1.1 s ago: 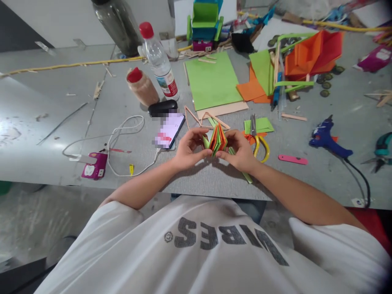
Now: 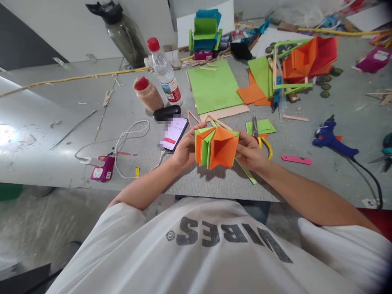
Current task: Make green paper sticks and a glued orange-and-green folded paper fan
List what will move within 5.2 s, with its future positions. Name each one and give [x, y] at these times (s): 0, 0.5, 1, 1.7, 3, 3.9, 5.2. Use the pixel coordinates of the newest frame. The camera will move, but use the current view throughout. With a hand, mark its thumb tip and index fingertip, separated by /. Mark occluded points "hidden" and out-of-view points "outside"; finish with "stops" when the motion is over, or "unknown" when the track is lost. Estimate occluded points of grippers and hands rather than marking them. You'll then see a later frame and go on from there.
orange-and-green folded paper fan: [216, 147] [220, 159] [219, 149] [212, 149] [196, 143] [197, 140] [211, 142]
small orange paper piece: [250, 95] [250, 95] [250, 95] [250, 95] [250, 95] [253, 129] [267, 80]
left hand: [200, 137]/[204, 126] [207, 149]/[207, 148] [206, 137]/[207, 139] [217, 146]/[213, 140] [193, 126]/[207, 133] [194, 138]/[203, 131] [218, 151]/[214, 130]
right hand: [231, 144]/[229, 139] [231, 153]/[229, 152] [229, 143]/[230, 145] [233, 137]/[228, 141] [244, 141]/[243, 144] [261, 127]/[263, 128] [219, 163]/[213, 161]

